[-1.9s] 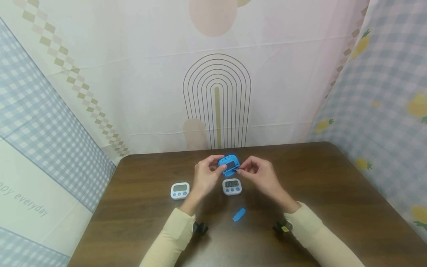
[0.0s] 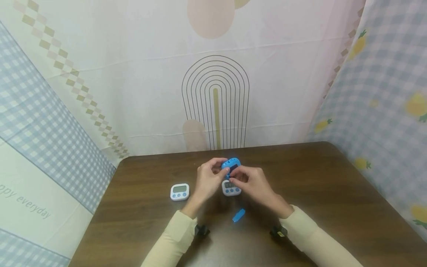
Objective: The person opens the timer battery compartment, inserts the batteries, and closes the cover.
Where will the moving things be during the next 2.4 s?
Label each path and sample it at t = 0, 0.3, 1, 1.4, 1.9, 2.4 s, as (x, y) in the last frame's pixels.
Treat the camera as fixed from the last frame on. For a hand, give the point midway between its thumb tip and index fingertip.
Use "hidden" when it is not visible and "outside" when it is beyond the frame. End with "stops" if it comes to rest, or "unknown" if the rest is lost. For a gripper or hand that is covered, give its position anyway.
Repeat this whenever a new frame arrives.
right hand: (231, 178) (232, 178) (236, 167) stops

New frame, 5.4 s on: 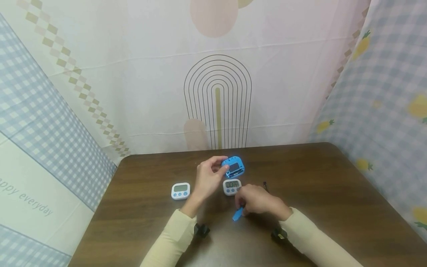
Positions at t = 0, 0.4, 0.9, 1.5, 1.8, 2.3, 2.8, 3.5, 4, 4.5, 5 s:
blue battery cover: (238, 214) (237, 213) (236, 212) (233, 208) (232, 203) (232, 195) (232, 187) (233, 177) stops
right hand: (240, 212) (240, 213) (241, 214) (238, 208) (236, 201) (234, 194) (236, 185) (239, 177) (241, 174) (242, 172) (240, 171)

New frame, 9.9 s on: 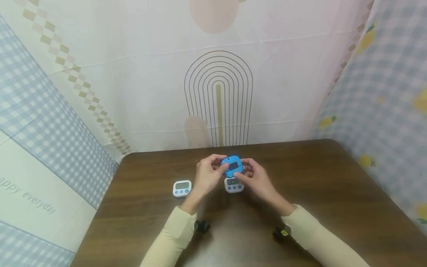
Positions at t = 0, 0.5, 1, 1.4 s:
right hand: (237, 168) (229, 167) (223, 168) (223, 164)

